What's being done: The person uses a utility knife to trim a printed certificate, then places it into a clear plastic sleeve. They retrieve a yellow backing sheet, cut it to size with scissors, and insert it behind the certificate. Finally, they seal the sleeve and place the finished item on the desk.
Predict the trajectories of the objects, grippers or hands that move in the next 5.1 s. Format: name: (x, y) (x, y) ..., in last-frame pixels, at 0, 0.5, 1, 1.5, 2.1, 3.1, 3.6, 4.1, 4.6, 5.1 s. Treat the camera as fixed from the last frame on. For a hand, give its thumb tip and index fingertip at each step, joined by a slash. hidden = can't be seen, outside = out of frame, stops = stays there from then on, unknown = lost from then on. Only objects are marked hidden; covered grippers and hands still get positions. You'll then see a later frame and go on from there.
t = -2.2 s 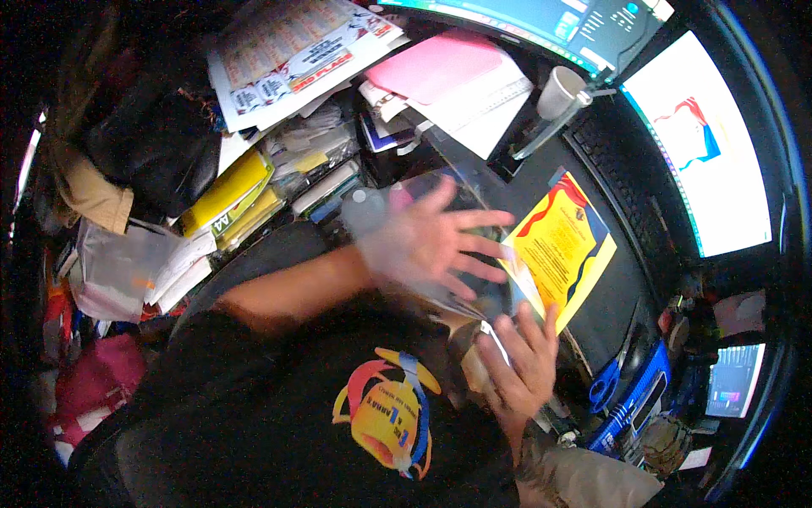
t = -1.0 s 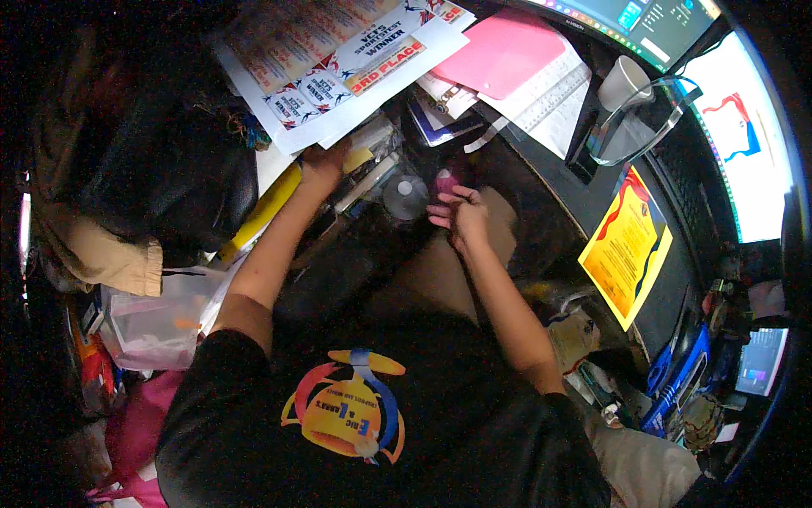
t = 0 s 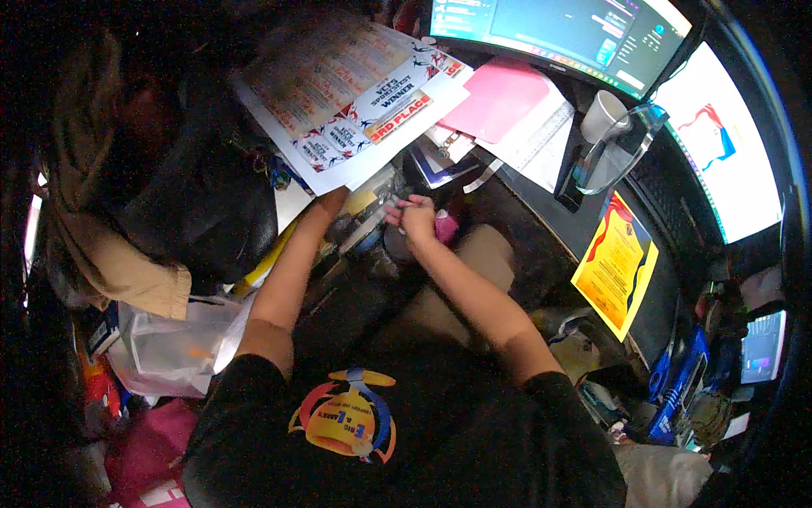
clear film printed with a red and blue certificate design: (615, 263) (615, 263) (615, 263) (611, 267) (611, 271) (606, 275) (608, 272) (619, 278) (634, 225) (633, 235)
yellow backing sheet: (617, 267) (617, 267) (617, 267) (611, 271) (612, 275) (609, 281) (611, 278) (620, 294) (629, 269) (636, 272)
left hand: (338, 184)/(332, 173) (352, 196)/(342, 185) (561, 261)/(553, 269) (563, 277)/(554, 285) (562, 283)/(556, 285) (559, 289)/(552, 275) (562, 285)/(558, 268) (576, 285)/(576, 264) (608, 223)/(598, 217) (581, 288)/(573, 295)
right hand: (403, 203)/(409, 195) (392, 230)/(400, 230) (639, 329)/(636, 334) (621, 328)/(613, 338) (621, 335)/(611, 341) (619, 345)/(609, 348) (620, 343)/(616, 344) (637, 356)/(635, 351) (644, 330)/(643, 327) (595, 311)/(606, 298)

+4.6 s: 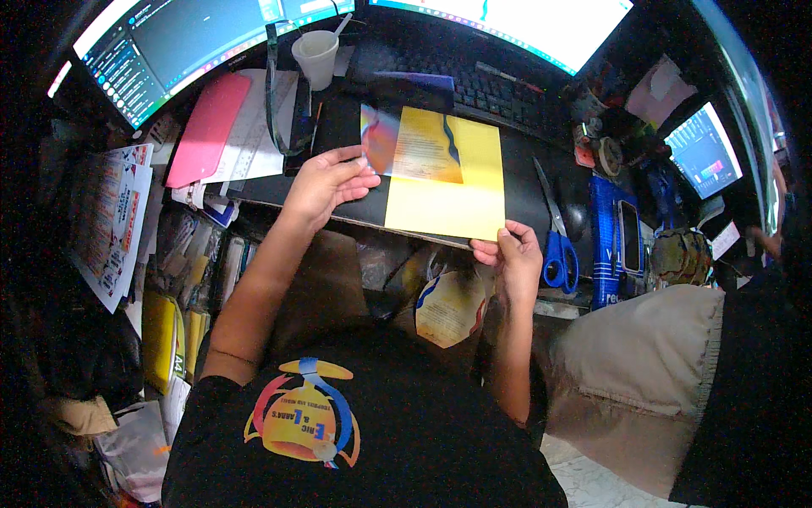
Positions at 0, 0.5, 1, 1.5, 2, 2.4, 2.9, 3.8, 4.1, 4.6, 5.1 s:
left hand: (361, 155)/(363, 152) (382, 233)/(388, 242) (385, 232)/(391, 229) (387, 231)/(394, 227) (387, 230)/(394, 224) (385, 229)/(394, 228) (379, 225)/(386, 228) (385, 226)/(393, 226) (387, 228)/(395, 228) (389, 226)/(396, 228) (382, 225)/(389, 229)
right hand: (505, 225)/(506, 221) (410, 246)/(410, 228) (404, 222)/(409, 225) (403, 226)/(406, 224) (397, 230)/(406, 225) (398, 228)/(404, 223) (668, 285)/(657, 199) (475, 158)/(485, 127) (405, 232)/(409, 217) (402, 224)/(405, 224) (397, 220)/(404, 216)

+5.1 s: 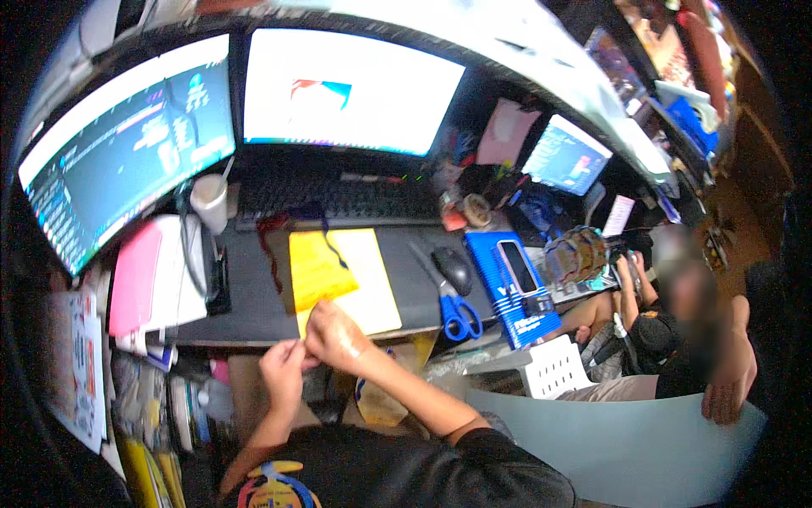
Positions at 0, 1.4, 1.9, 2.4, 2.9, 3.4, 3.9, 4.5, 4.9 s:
clear film printed with a red and blue certificate design: (306, 259) (306, 259) (306, 259) (306, 259) (306, 259) (306, 259) (306, 259) (303, 236) (348, 260)
left hand: (300, 340)/(307, 342) (304, 343)/(307, 346) (305, 344)/(308, 347) (303, 345)/(304, 352) (318, 329)/(320, 321) (318, 317)/(319, 314) (320, 317)/(319, 309) (326, 333)/(324, 327) (268, 260)/(295, 253)
right hand: (310, 333)/(314, 328) (320, 328)/(324, 326) (326, 325)/(331, 324) (342, 332)/(346, 328) (357, 328)/(352, 321) (377, 310)/(380, 309) (344, 241)/(350, 241) (339, 199)/(336, 200) (417, 223)/(411, 229)

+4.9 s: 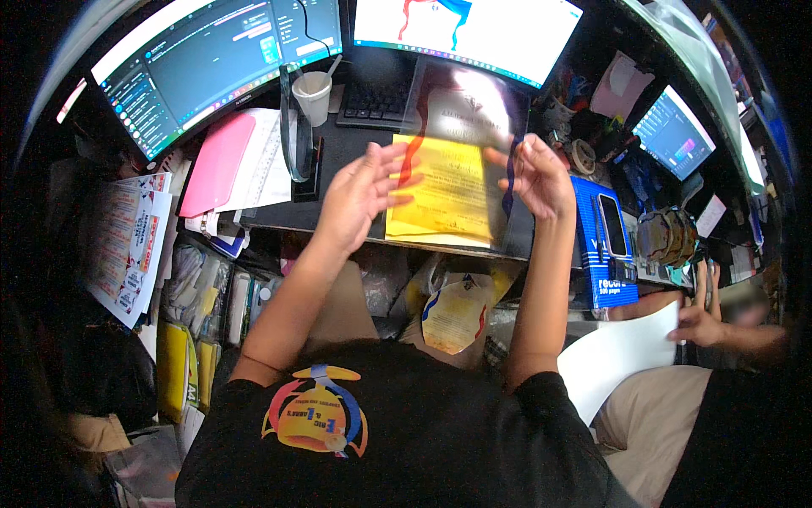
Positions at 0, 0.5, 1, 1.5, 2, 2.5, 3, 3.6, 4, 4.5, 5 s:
clear film printed with a red and blue certificate design: (457, 159) (508, 187) (538, 230) (546, 216) (598, 231) (611, 248) (612, 245) (609, 234) (606, 234) (592, 251) (603, 236)
left hand: (372, 145)/(400, 147) (423, 178)/(447, 176) (425, 201)/(431, 187) (428, 188)/(417, 165) (456, 467)/(502, 361) (569, 384)/(586, 349) (549, 328)/(577, 327) (508, 266)/(552, 286) (419, 206)/(504, 213) (407, 187)/(462, 177) (195, 152)/(248, 53)
right hand: (530, 142)/(524, 147) (471, 173)/(452, 163) (529, 175)/(527, 169) (555, 185)/(554, 185) (566, 199)/(559, 200) (574, 212)/(569, 216) (586, 213)/(573, 212) (579, 205)/(568, 206) (579, 202)/(571, 197) (575, 205)/(569, 193) (581, 209)/(575, 200)

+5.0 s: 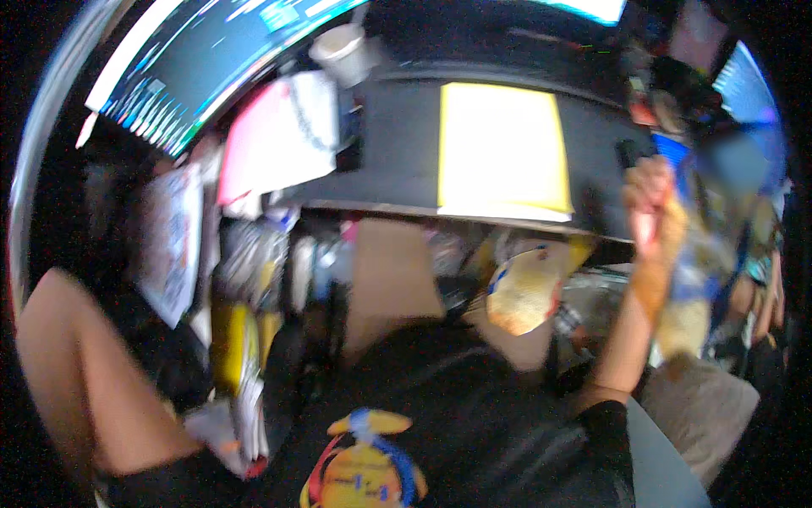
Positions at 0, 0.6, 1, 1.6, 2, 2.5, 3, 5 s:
clear film printed with a red and blue certificate design: (704, 235) (695, 231) (684, 195) (554, 142) (517, 124) (503, 131) (509, 145) (599, 109)
left hand: (63, 278)/(83, 103) (94, 171)/(95, 115) (101, 175)/(94, 129) (449, 156)/(457, 150) (434, 142)/(434, 136) (425, 135)/(425, 129) (437, 147)/(440, 152) (475, 128)/(482, 120)
right hand: (676, 184)/(669, 171) (671, 173)/(666, 175) (655, 172)/(646, 170) (601, 137)/(602, 141) (591, 122)/(592, 125) (577, 133)/(575, 133) (575, 148)/(575, 151) (680, 124)/(680, 128)

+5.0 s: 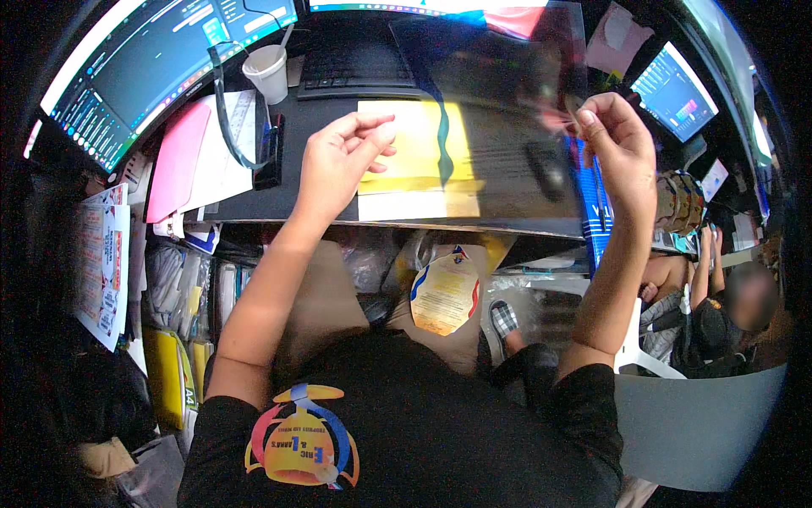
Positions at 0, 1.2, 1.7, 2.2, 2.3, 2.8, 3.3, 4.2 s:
clear film printed with a red and blue certificate design: (501, 108) (439, 107) (436, 144) (424, 136) (424, 135) (420, 137) (420, 138) (421, 131)
left hand: (385, 133)/(391, 127) (361, 160)/(355, 159) (365, 185)/(363, 189) (368, 163)/(363, 167) (369, 163)/(364, 166) (367, 163)/(361, 167) stops
right hand: (581, 113)/(581, 117) (476, 146)/(475, 150) (497, 167)/(497, 173) (478, 151)/(477, 154) stops

